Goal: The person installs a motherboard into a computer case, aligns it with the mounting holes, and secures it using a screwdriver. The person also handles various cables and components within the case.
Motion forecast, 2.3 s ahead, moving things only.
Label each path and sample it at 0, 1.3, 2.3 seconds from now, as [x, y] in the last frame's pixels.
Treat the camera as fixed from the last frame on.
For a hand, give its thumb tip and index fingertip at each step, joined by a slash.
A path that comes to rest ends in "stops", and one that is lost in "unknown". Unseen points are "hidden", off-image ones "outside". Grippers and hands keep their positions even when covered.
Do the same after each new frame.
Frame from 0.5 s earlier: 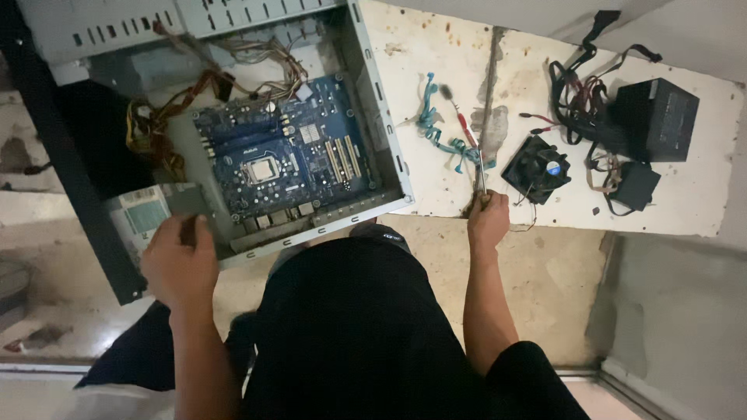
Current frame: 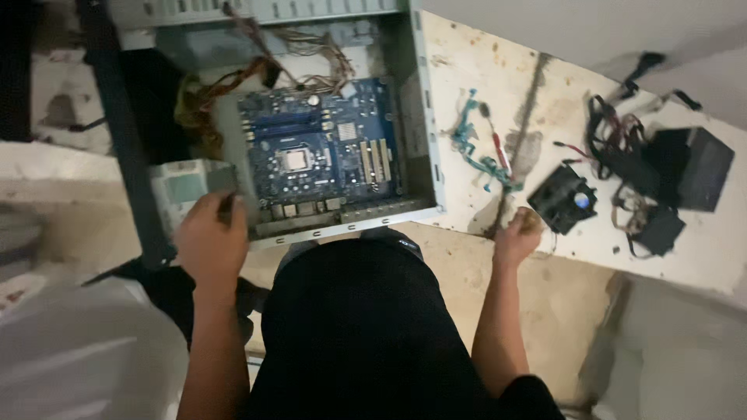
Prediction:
yellow-handled screwdriver: [522, 210] [385, 189] [360, 228]
left hand: [237, 199]/[230, 199] [313, 192]/[309, 191] [296, 190]/[289, 182]
right hand: [523, 213]/[521, 213] [372, 206]/[375, 192] [377, 250]/[363, 226]

